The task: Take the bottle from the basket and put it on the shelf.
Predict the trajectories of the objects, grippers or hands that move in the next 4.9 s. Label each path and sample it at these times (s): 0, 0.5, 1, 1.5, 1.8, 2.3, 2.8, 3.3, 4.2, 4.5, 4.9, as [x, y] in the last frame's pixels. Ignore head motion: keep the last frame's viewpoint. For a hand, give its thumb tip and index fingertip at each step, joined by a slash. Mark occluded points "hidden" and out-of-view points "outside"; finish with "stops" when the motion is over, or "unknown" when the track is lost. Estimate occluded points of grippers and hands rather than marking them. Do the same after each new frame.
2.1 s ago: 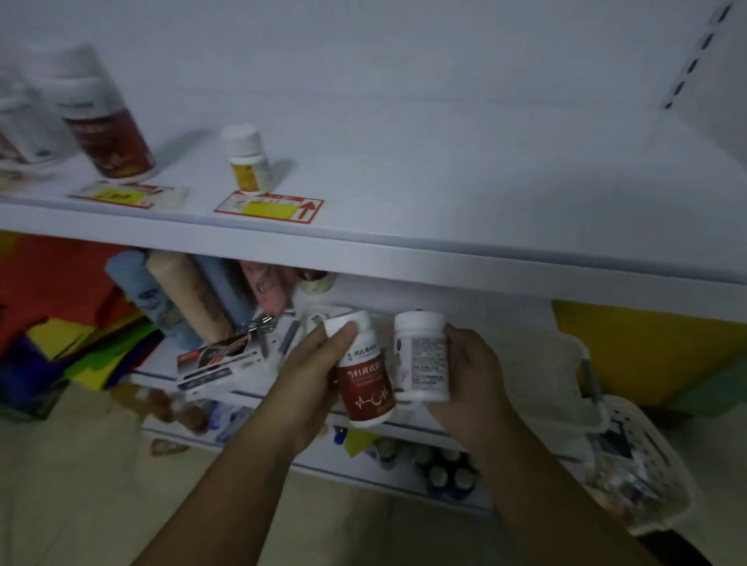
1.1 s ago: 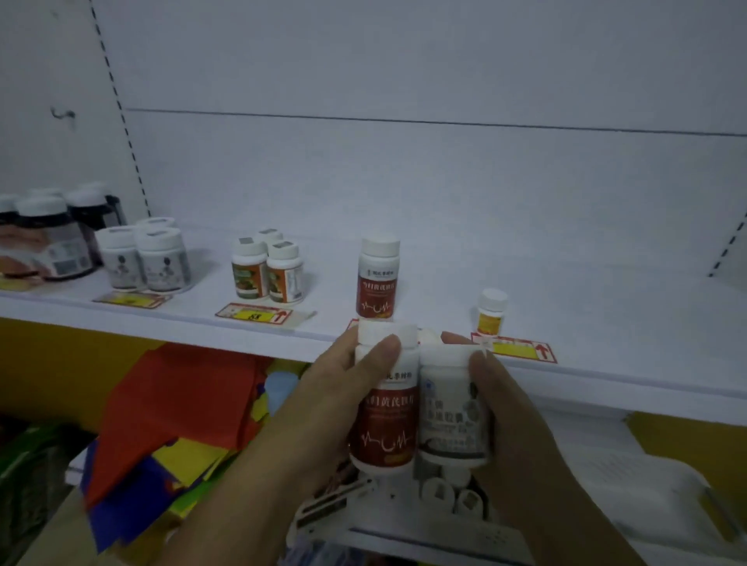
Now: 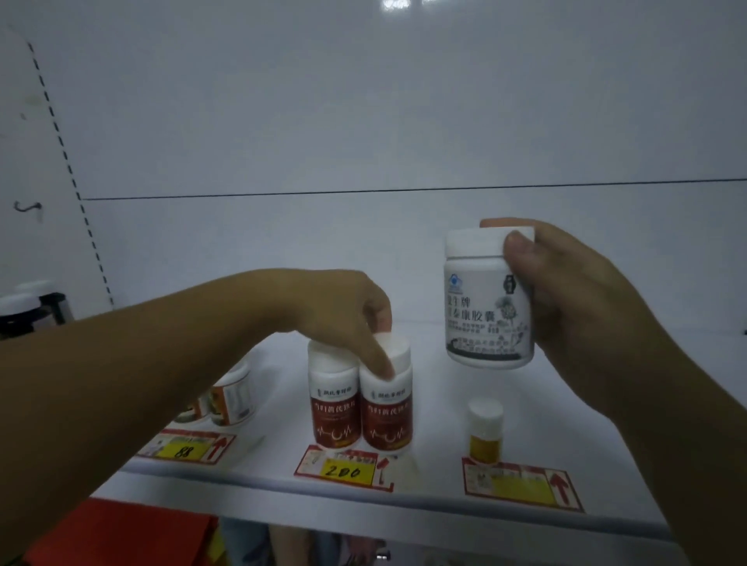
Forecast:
white bottle with red label: [386, 394] [416, 402] [416, 402] [416, 402] [416, 402] [416, 402] [416, 402] [478, 446] [409, 385] [396, 381] [396, 381]
wide white bottle with grey label: [489, 296] [178, 248] [127, 324] [136, 346] stops
left hand: [394, 367]/[390, 339] [153, 242]/[164, 244] [94, 311]/[120, 304] [114, 300]/[134, 299] [208, 292]/[233, 257] [568, 512]/[507, 517] [597, 442]/[575, 444] [518, 336]/[505, 350] [441, 288]/[426, 266] [502, 303]/[484, 259] [591, 523]/[564, 459]
right hand: [516, 250]/[473, 234] [163, 213]/[167, 201] [116, 325]/[119, 308] [163, 305]/[185, 284] [255, 302]/[279, 256] outside [559, 525]/[586, 516] [463, 535]/[482, 444] [411, 370]/[419, 305] [527, 403]/[516, 312] outside/[581, 538]

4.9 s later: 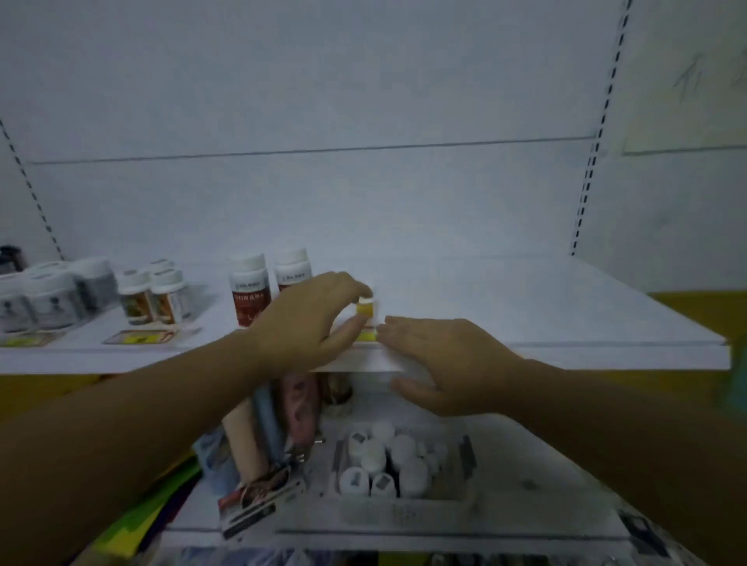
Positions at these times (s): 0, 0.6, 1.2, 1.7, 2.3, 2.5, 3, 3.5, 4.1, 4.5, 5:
white bottle with red label: [373, 457] [373, 457] [367, 448] [355, 463] [331, 406] [316, 372] [238, 317] [187, 186] [258, 247] [268, 246] [268, 252]
white bottle with red label: [414, 477] [414, 477] [416, 458] [406, 461] [411, 388] [388, 362] [321, 311] [301, 197] [315, 250] stops
left hand: [366, 312]/[370, 295] [363, 468]/[364, 444] [380, 451]/[361, 434] [368, 421]/[369, 418] [342, 351]/[354, 340] [323, 321]/[340, 312] [244, 285]/[275, 288] [161, 115]/[181, 121] [268, 242]/[274, 230] [278, 241]/[282, 234] [314, 204]/[318, 186]
right hand: [390, 380]/[375, 333] [412, 478]/[420, 444] [402, 453]/[423, 441] [412, 416]/[384, 422] [418, 328]/[367, 344] [393, 305]/[357, 320] [323, 261]/[297, 285] [291, 132]/[292, 171] [303, 237]/[303, 233] [302, 244]/[295, 239] [354, 223]/[367, 198]

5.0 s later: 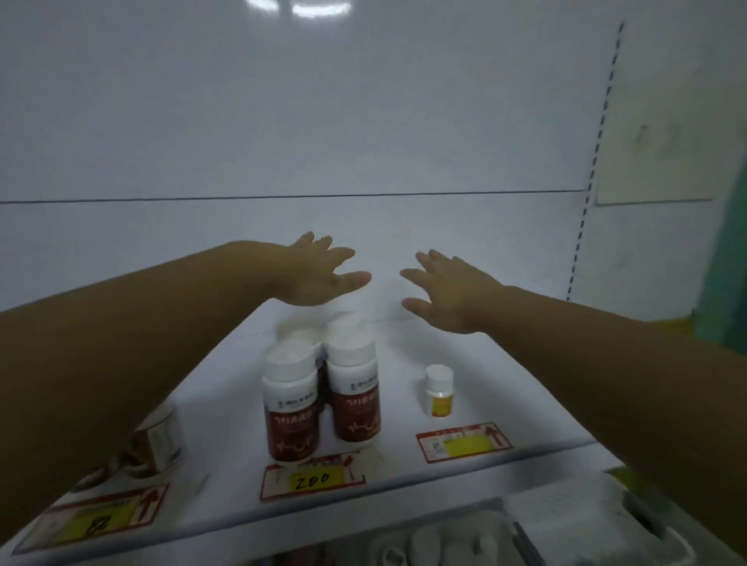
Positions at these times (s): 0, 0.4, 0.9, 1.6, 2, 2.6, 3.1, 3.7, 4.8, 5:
white bottle with red label: [413, 550] [413, 550] [413, 550] outside [433, 565] outside outside [248, 230] [310, 316] [310, 316]
white bottle with red label: [451, 565] [451, 565] [451, 565] outside outside outside [607, 551] [395, 274] [356, 337] [356, 337]
left hand: [366, 273]/[350, 247] [494, 319]/[462, 274] outside [437, 557]/[422, 546] [446, 560]/[436, 549] outside outside/[583, 482] [240, 190]/[230, 163] [341, 254]/[329, 218] [396, 255]/[371, 214]
right hand: [402, 292]/[404, 259] [532, 376]/[503, 333] outside outside/[450, 541] [455, 561]/[465, 544] outside [684, 500]/[618, 474] [390, 213]/[395, 217] [392, 284]/[394, 240] [450, 316]/[435, 253]

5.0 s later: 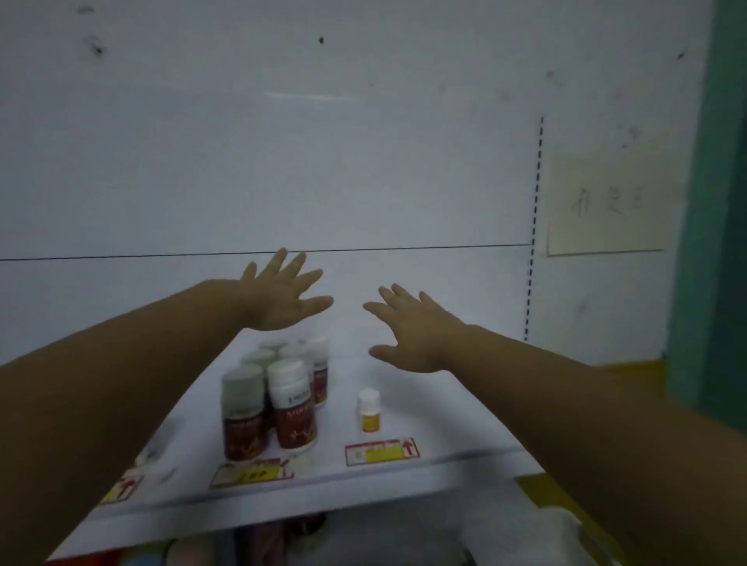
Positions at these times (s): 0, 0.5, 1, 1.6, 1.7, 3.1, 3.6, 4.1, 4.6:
small white bottle with yellow label: hidden hidden outside hidden hidden outside outside [439, 512] [376, 343]
small white bottle with yellow label: hidden hidden outside hidden hidden outside outside [469, 506] [398, 405]
left hand: [328, 298]/[318, 267] outside outside outside outside [405, 552]/[402, 537] outside/[460, 561] [444, 494]/[430, 466] [382, 324]/[380, 304]
right hand: [369, 345]/[364, 296] outside outside outside outside outside/[422, 547] outside/[492, 551] [472, 477]/[458, 465] [400, 389]/[398, 375]

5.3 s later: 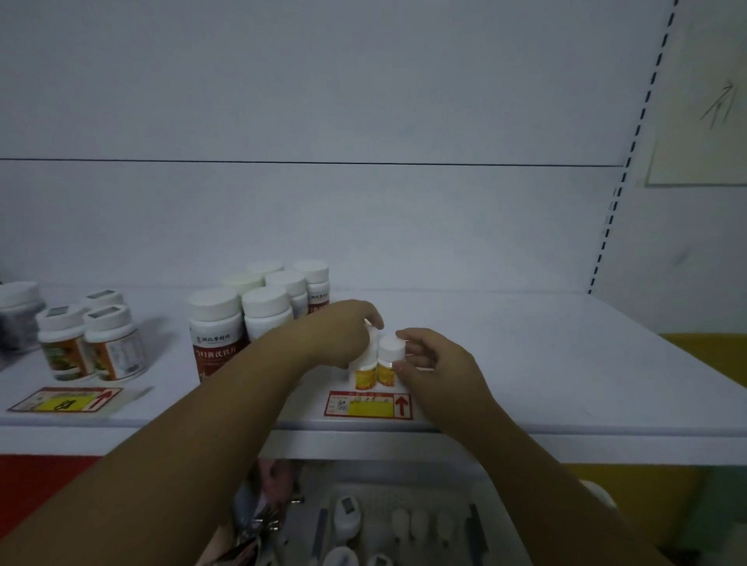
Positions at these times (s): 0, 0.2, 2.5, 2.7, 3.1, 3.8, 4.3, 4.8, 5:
small white bottle with yellow label: [400, 524] [400, 524] [400, 517] [400, 506] outside [498, 543] [396, 305] [359, 312] [363, 323]
small white bottle with yellow label: [420, 524] [420, 524] [419, 520] [427, 513] outside [546, 535] [446, 353] [387, 327] [388, 329]
left hand: [359, 334]/[380, 322] [386, 306]/[382, 298] [398, 505]/[392, 500] [394, 496]/[395, 482] [416, 551]/[416, 521] [492, 522]/[482, 474] [398, 287]/[403, 273] [367, 296]/[369, 291] [373, 318]/[370, 316]
right hand: [393, 355]/[396, 331] [402, 340]/[406, 325] [412, 516]/[420, 511] [429, 502]/[432, 495] [465, 539]/[447, 529] [553, 485]/[527, 471] [464, 328]/[455, 315] [392, 318]/[387, 311] [395, 323]/[387, 316]

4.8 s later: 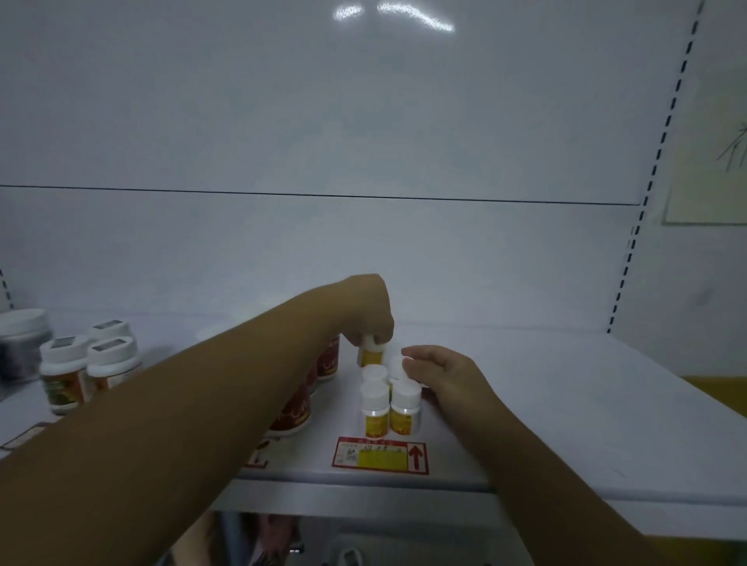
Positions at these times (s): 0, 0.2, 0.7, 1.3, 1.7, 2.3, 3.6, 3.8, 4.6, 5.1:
small white bottle with yellow label: outside outside outside outside outside hidden outside outside [410, 351] [385, 360]
white bottle with green and orange label: hidden hidden hidden outside outside outside outside outside [339, 367] [317, 374]
left hand: [379, 333]/[382, 328] [385, 357]/[382, 354] [456, 323]/[433, 283] outside outside outside outside outside [334, 342]/[347, 307] [309, 345]/[320, 320]
right hand: [406, 358]/[400, 349] [408, 363]/[401, 355] [465, 356]/[471, 310] outside outside outside outside outside [403, 341]/[402, 337] [352, 293]/[338, 280]

